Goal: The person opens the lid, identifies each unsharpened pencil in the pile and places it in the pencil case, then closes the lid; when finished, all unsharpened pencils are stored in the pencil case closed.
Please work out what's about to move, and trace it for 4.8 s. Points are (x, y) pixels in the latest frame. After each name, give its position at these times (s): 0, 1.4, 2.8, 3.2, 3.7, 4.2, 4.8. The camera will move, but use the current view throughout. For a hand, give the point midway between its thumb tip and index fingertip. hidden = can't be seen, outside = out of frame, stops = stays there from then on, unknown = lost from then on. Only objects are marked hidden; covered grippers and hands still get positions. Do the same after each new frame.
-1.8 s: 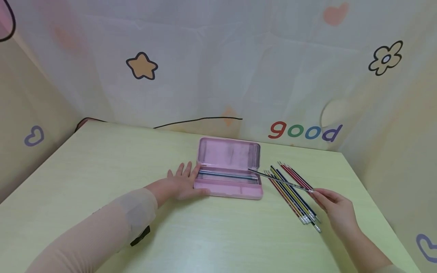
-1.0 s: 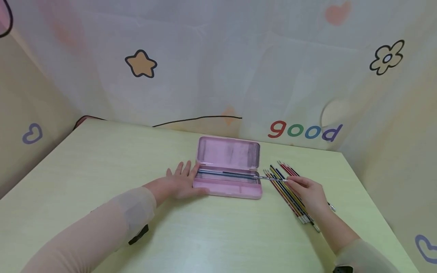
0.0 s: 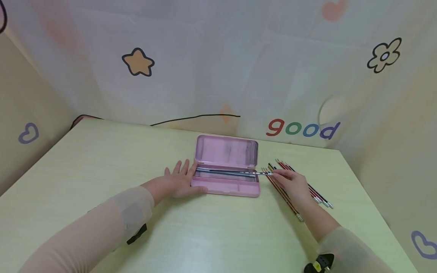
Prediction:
dark striped pencil: (242, 172) (226, 172) (225, 176) stops
right hand: (271, 170) (256, 169) (283, 177) (302, 190) (309, 206) (312, 210) (311, 212)

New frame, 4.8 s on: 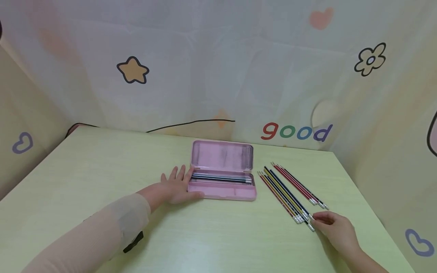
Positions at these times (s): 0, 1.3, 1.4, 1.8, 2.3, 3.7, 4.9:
blue striped pencil: (289, 193) (285, 178) (280, 178) (266, 177) (250, 176) (224, 178) (221, 181)
right hand: (308, 213) (307, 190) (303, 189) (293, 184) (279, 178) (254, 175) (257, 176)

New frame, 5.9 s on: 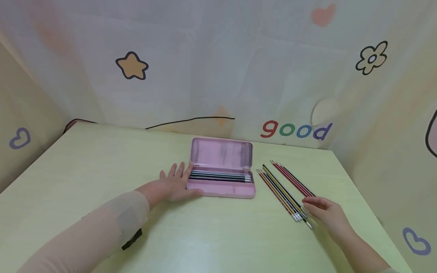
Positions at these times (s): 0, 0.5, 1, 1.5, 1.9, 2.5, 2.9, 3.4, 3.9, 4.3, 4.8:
blue striped pencil: (284, 190) (284, 190) (287, 187) (293, 179) (284, 175) (250, 174) (232, 176) (222, 175) stops
right hand: (299, 196) (300, 204) (304, 204) (314, 189) (309, 184) (278, 176) (262, 173) (253, 171) (251, 172) (252, 172) (280, 176)

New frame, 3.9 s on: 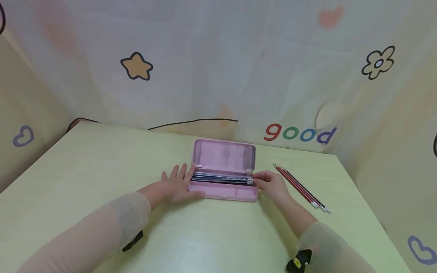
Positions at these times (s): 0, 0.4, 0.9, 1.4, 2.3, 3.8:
yellow striped pencil: (286, 195) (286, 195) (286, 195) (286, 195) (289, 194) (251, 179)
right hand: (253, 175) (254, 175) (283, 180) (301, 204) (306, 212) (281, 181)

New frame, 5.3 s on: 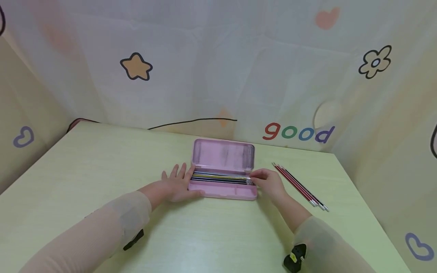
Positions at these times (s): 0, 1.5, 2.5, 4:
black pencil with white eraser: (289, 203) (289, 203) (291, 201) (260, 179)
right hand: (251, 174) (304, 214) (312, 218) (287, 183)

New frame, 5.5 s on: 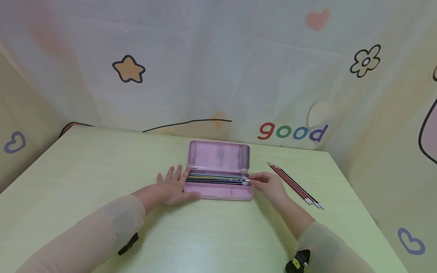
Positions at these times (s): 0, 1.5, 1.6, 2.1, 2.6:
pink pencil case: (218, 171) (218, 171) (218, 171) (219, 177) (222, 187)
right hand: (250, 176) (258, 187) (259, 187) (262, 184) (262, 181)

